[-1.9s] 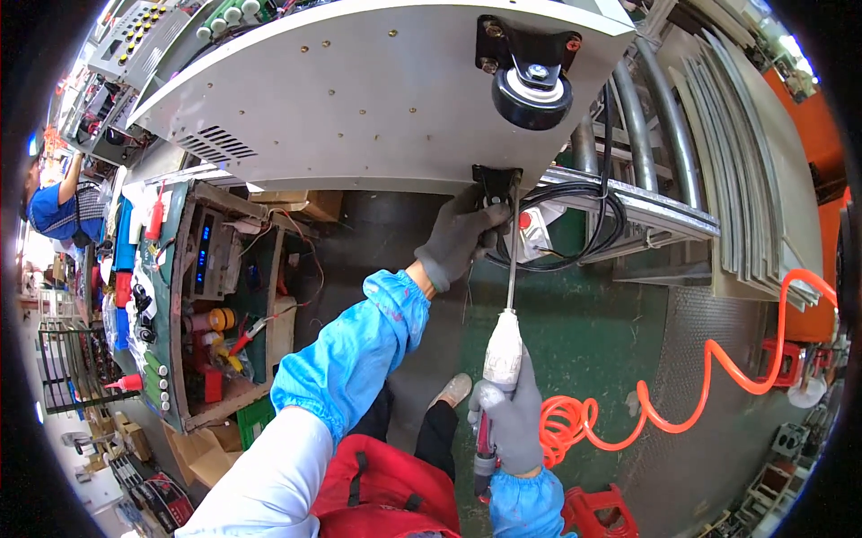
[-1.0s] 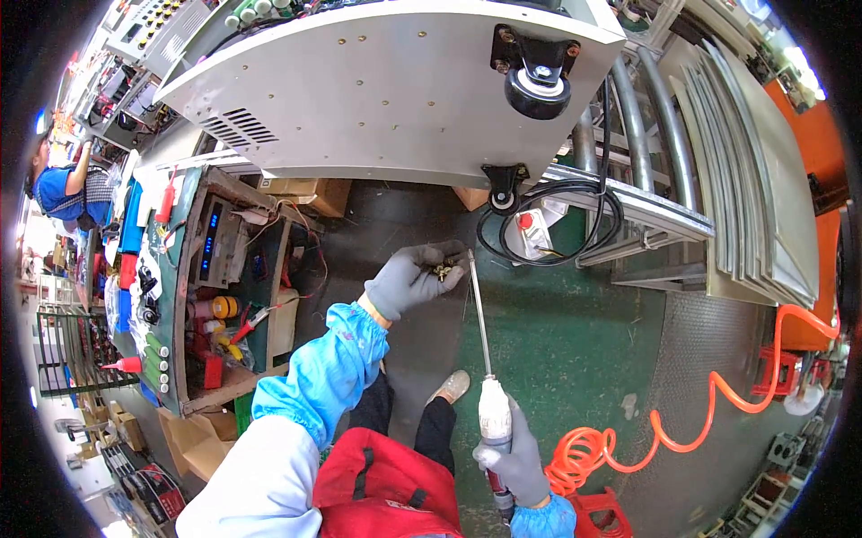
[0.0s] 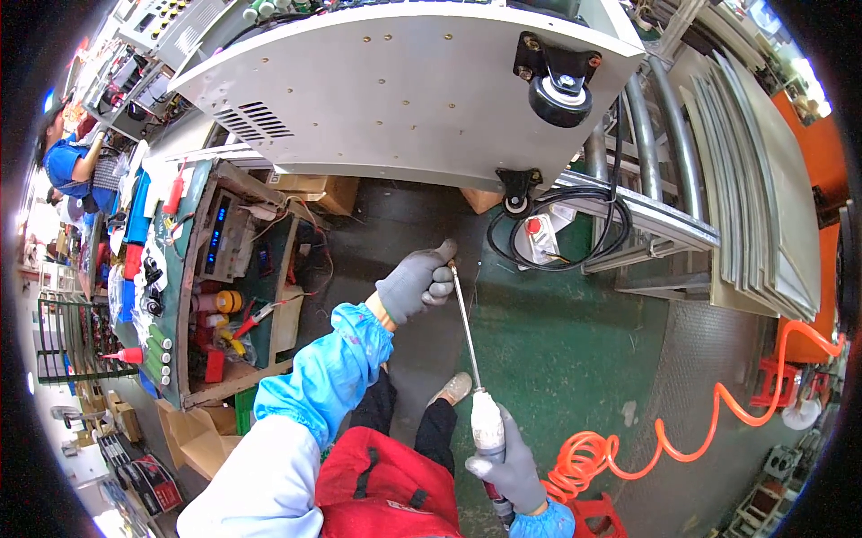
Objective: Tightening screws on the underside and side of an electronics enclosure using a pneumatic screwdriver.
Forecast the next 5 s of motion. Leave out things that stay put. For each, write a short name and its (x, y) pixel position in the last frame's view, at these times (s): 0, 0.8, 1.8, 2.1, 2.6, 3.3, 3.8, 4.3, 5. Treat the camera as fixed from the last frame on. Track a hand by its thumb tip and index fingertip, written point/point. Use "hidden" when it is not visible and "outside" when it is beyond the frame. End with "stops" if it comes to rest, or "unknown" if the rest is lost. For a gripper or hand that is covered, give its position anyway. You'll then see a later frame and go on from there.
pneumatic screwdriver with white-wrapped body: (486, 422) (492, 378) (486, 336) (484, 334) (483, 365) (493, 430) (496, 428) (499, 418) (516, 358)
handful of small brass screws: hidden (448, 268) hidden hidden (432, 310) (446, 281) (449, 278) (446, 270) hidden
left hand: (451, 246)/(447, 261) (451, 240)/(461, 252) (492, 330)/(485, 329) (490, 331)/(488, 328) (446, 288)/(463, 281) (453, 254)/(463, 260) (461, 255)/(471, 259) (460, 238)/(475, 248) (519, 303)/(513, 328)
right hand: (468, 460)/(494, 408) (478, 415)/(497, 364) (461, 364)/(493, 323) (457, 363)/(490, 324) (453, 400)/(496, 350) (472, 470)/(500, 417) (482, 467)/(501, 416) (498, 457)/(494, 408) (496, 388)/(520, 342)

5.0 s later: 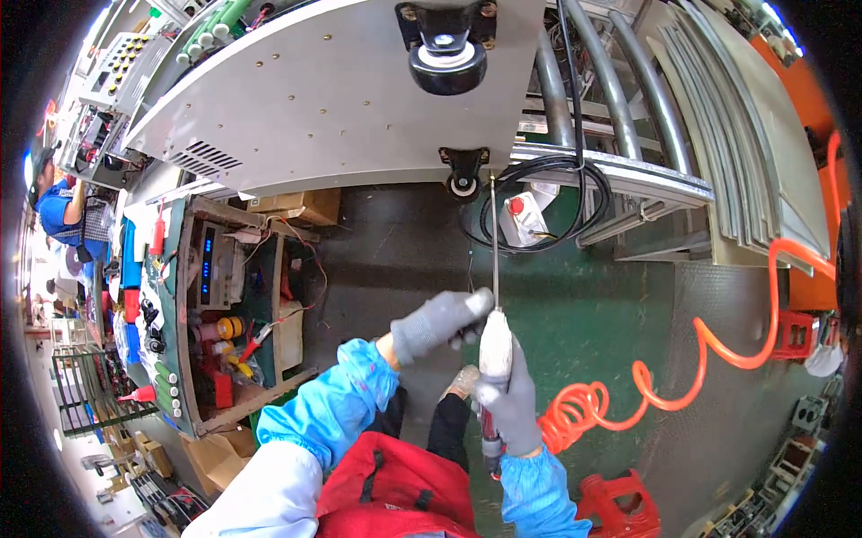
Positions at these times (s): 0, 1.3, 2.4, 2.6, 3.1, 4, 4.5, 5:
pneumatic screwdriver with white-wrapped body: (496, 352) (482, 331) (470, 433) (475, 433) (462, 381) (458, 333) (457, 329) (475, 349)
left hand: (488, 295)/(490, 321) (488, 319)/(487, 326) (398, 258)/(419, 275) (402, 258)/(416, 279) (410, 240)/(421, 279) (460, 329)/(468, 340) (457, 325)/(466, 338) (479, 354)/(485, 353)
right hand: (476, 387)/(500, 335) (463, 356)/(489, 311) (450, 473)/(478, 415) (458, 472)/(483, 415) (447, 420)/(470, 364) (440, 360)/(469, 315) (439, 353)/(469, 311) (445, 381)/(484, 329)

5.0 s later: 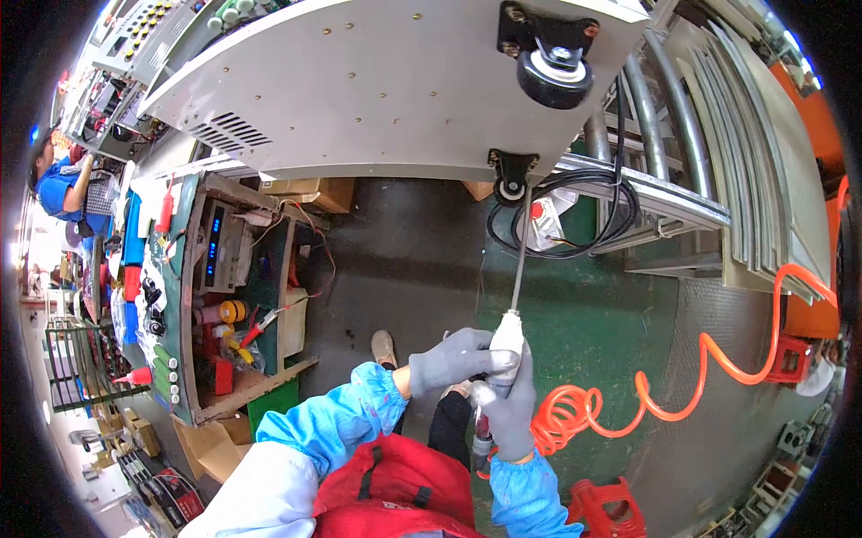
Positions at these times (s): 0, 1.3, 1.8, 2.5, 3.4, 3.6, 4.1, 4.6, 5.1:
pneumatic screwdriver with white-wrapped body: (505, 352) (513, 330) (511, 333) (509, 336) (521, 338) stops
left hand: (513, 358)/(512, 357) (523, 329)/(520, 340) (522, 332)/(515, 342) (518, 337)/(514, 345) (530, 344)/(524, 352) (530, 339)/(524, 351) (531, 336)/(523, 349) (541, 338)/(530, 348) (531, 331)/(522, 348)
right hand: (475, 384)/(514, 333) (496, 357)/(517, 317) (487, 362)/(519, 317) (481, 366)/(517, 319) (510, 370)/(517, 330) (503, 366)/(528, 320) (511, 369)/(513, 329) (535, 368)/(513, 345) (518, 367)/(509, 341)

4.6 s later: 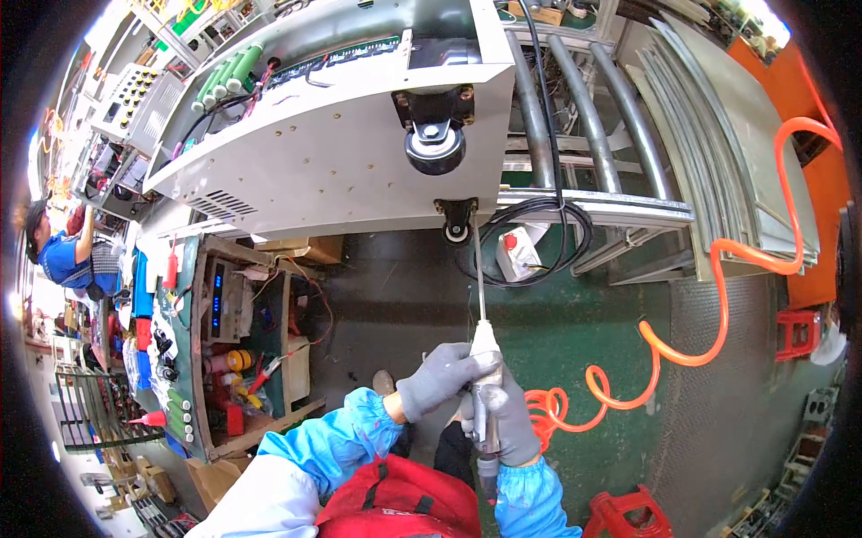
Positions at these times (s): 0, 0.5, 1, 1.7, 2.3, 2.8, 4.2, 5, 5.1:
pneumatic screwdriver with white-wrapped body: (486, 362) (481, 362) (478, 362) (474, 357) (478, 356) (476, 355) (453, 358) (464, 359) (464, 360)
left hand: (495, 358)/(493, 369) (487, 354)/(485, 370) (483, 355)/(484, 369) (480, 352)/(482, 363) (475, 348)/(481, 367) (473, 346)/(480, 363) (452, 350)/(461, 363) (472, 360)/(466, 366) (470, 358)/(467, 367)
right hand: (488, 384)/(475, 367) (475, 385)/(470, 364) (469, 386)/(467, 364) (460, 382)/(468, 352) (451, 380)/(482, 341) (451, 377)/(481, 339) (427, 387)/(460, 344) (474, 375)/(456, 361) (465, 378)/(455, 357)

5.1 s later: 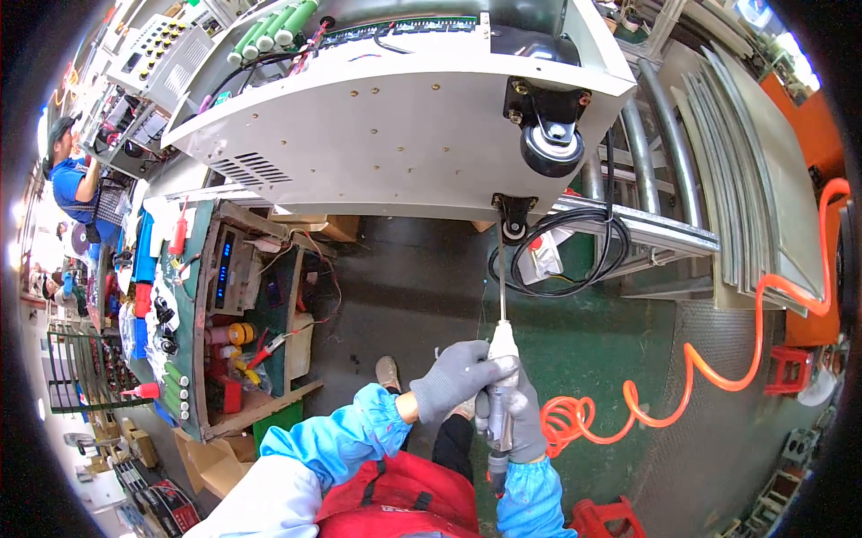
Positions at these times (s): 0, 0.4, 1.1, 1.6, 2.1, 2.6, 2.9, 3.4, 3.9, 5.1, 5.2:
pneumatic screwdriver with white-wrapped body: (504, 363) (504, 362) (498, 358) (492, 396) (385, 456) (315, 441) (313, 443) (301, 428) (254, 400) (225, 385) (235, 390)
black caster wheel: (167, 342) (167, 342) (167, 342) (167, 342) (167, 342) (167, 342) (167, 342) (167, 342) (167, 342) (191, 306) (198, 304)
left hand: (512, 363)/(502, 369) (508, 364)/(499, 370) (499, 356)/(501, 361) (426, 330)/(444, 327) (298, 285)/(306, 290) (241, 267)/(250, 273) (229, 285)/(240, 288) (206, 299)/(227, 305) (170, 329)/(173, 341) (194, 296)/(201, 298) (200, 297)/(204, 300)
right hand: (509, 384)/(493, 359) (499, 393)/(495, 356) (485, 385)/(492, 350) (480, 433)/(494, 384) (368, 501)/(400, 433) (292, 481)/(340, 422) (293, 487)/(340, 423) (296, 474)/(313, 405) (249, 443)/(266, 384) (212, 417)/(242, 373) (221, 423)/(251, 378)

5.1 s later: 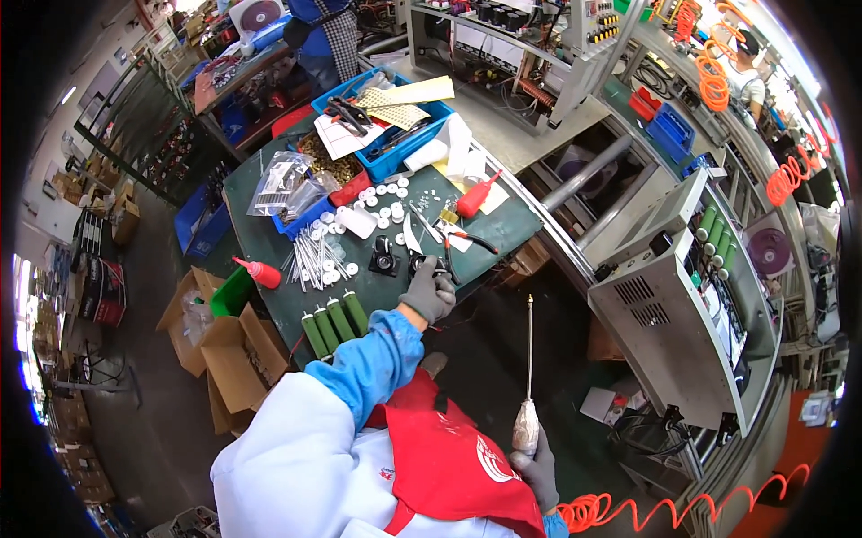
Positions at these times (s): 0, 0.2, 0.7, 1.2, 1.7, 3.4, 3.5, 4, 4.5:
pneumatic screwdriver with white-wrapped body: (525, 428) (525, 433) (516, 423) (535, 425) (588, 411) (529, 438) (530, 436) (520, 435) (518, 433)
black caster wheel: (428, 268) (428, 267) (451, 241) (573, 293) (655, 305) (661, 297) stops
left hand: (433, 257)/(445, 271) (429, 258)/(437, 269) (445, 233)/(442, 249) (565, 284)/(553, 298) (652, 293)/(639, 301) (582, 297)/(581, 306) stops
right hand: (516, 456)/(526, 418) (514, 460)/(527, 423) (500, 453)/(518, 410) (507, 452)/(540, 412) (564, 432)/(589, 404) (505, 454)/(534, 424) (505, 454)/(533, 424) (492, 453)/(527, 425) (491, 452)/(528, 425)

